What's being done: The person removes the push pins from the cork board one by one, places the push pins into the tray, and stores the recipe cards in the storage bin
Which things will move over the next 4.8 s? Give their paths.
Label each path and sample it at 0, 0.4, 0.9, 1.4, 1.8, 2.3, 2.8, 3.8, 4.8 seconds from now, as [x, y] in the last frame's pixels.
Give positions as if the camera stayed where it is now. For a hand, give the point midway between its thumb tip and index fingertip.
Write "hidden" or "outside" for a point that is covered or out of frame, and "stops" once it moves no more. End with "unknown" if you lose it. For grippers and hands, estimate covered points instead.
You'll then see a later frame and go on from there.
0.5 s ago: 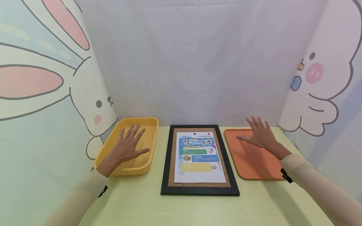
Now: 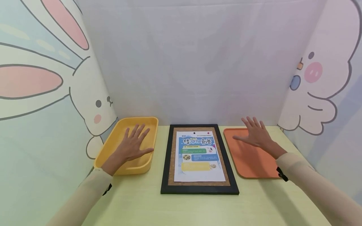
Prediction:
left hand: [149, 141] [154, 142] [160, 143] [164, 144] [168, 146] [175, 147] [178, 150] stops
right hand: [241, 129] [237, 129] [233, 131] [226, 131] [222, 133] [217, 135] [211, 136] [204, 135] [197, 136]

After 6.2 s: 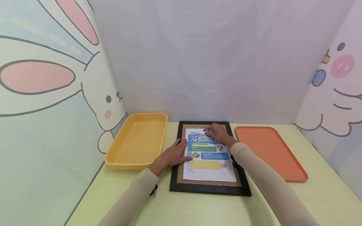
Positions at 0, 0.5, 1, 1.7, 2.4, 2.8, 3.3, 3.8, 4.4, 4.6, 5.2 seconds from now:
black push pin: [204, 130] [204, 130] [204, 130] [204, 130] [204, 130] [204, 130] [204, 130] [205, 129] [206, 128] [207, 127] [211, 124]
right hand: [206, 132] [205, 131] [204, 131] [205, 131] [205, 131] [205, 131] [207, 132] [207, 130] [207, 128] [208, 128] [212, 125]

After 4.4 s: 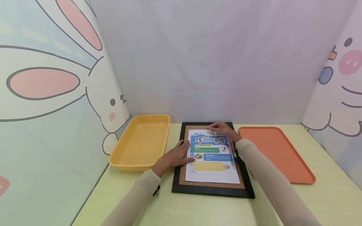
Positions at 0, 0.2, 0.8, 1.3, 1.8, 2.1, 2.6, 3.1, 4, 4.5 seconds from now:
black push pin: [208, 129] [209, 128] [213, 125] [223, 124] [232, 125] [238, 128] [241, 131] [243, 133] stops
right hand: [210, 129] [211, 129] [215, 126] [225, 126] [234, 127] [240, 129] [244, 133] [246, 135] stops

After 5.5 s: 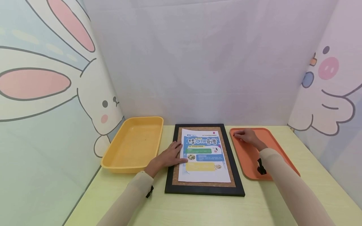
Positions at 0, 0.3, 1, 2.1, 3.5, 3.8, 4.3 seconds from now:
right hand: [237, 136] [237, 136] [234, 134] [228, 133] [218, 133] stops

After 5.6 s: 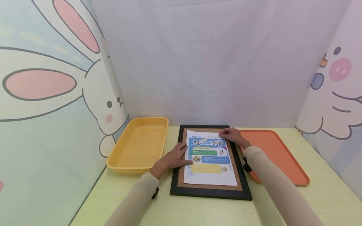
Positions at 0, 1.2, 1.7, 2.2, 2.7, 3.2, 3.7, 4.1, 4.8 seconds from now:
red push pin: [220, 134] [223, 132] [229, 131] [236, 132] [242, 134] [242, 137] [242, 137] [242, 138] hidden
right hand: [221, 136] [225, 133] [231, 133] [239, 134] [245, 136] [244, 138] stops

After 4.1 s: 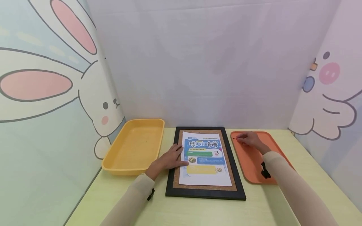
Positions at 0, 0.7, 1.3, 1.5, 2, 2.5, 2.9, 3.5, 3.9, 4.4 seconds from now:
right hand: [239, 140] [238, 141] [237, 142] [236, 142] [235, 143] [235, 144] [235, 143] [234, 144] [233, 144] [230, 145]

